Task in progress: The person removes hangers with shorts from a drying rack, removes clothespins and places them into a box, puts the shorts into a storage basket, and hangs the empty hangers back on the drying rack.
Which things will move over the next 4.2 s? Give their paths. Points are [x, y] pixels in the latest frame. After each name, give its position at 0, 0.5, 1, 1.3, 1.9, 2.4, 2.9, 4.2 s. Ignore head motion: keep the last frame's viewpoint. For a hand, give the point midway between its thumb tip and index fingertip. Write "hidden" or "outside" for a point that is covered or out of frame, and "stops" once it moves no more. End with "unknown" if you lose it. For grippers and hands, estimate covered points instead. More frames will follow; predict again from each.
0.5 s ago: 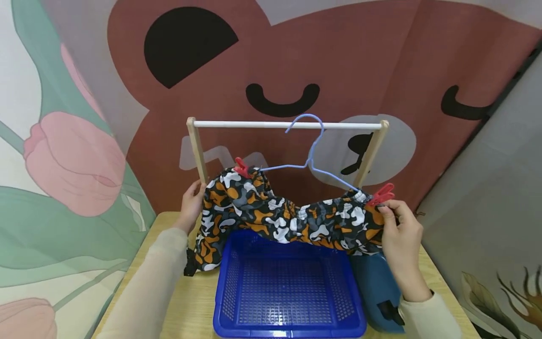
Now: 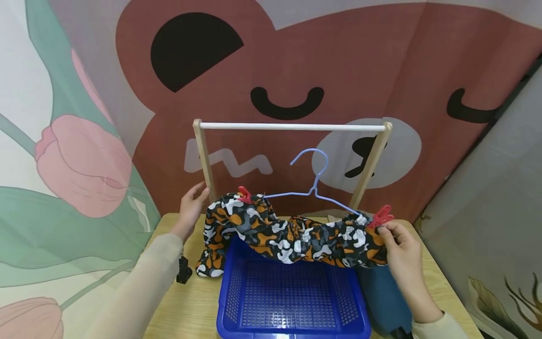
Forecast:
light blue hanger: [313, 191] [313, 194] [313, 194] [313, 195] [312, 194] [310, 194] [301, 188] [300, 187]
red clothespin: [380, 218] [379, 221] [379, 221] [379, 221] [378, 221] [376, 218] [371, 207] [372, 207]
red clothespin: [245, 196] [245, 198] [244, 198] [243, 198] [243, 198] [241, 205] [234, 206] [233, 205]
left hand: [207, 184] [198, 175] [212, 180] [225, 190] [238, 202] [237, 208] [231, 217] [230, 217]
right hand: [383, 228] [383, 230] [382, 230] [382, 230] [382, 230] [380, 227] [379, 216] [376, 204]

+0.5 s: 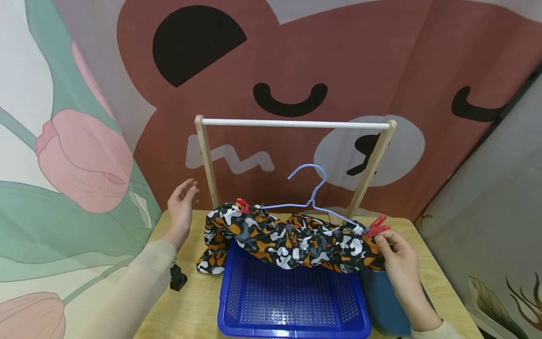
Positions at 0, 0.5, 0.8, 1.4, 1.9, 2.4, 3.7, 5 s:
light blue hanger: [311, 202] [311, 203] [310, 204] [309, 203] [308, 203] [299, 197] stops
red clothespin: [376, 228] [376, 228] [376, 228] [375, 228] [373, 225] [368, 215] [369, 216] [373, 214]
red clothespin: [243, 206] [242, 207] [242, 206] [242, 207] [239, 212] [233, 214] stops
left hand: [196, 182] [211, 189] [224, 199] [237, 211] [236, 216] [230, 225] stops
right hand: [379, 237] [379, 237] [379, 237] [379, 237] [377, 234] [376, 222] [373, 213] [382, 211]

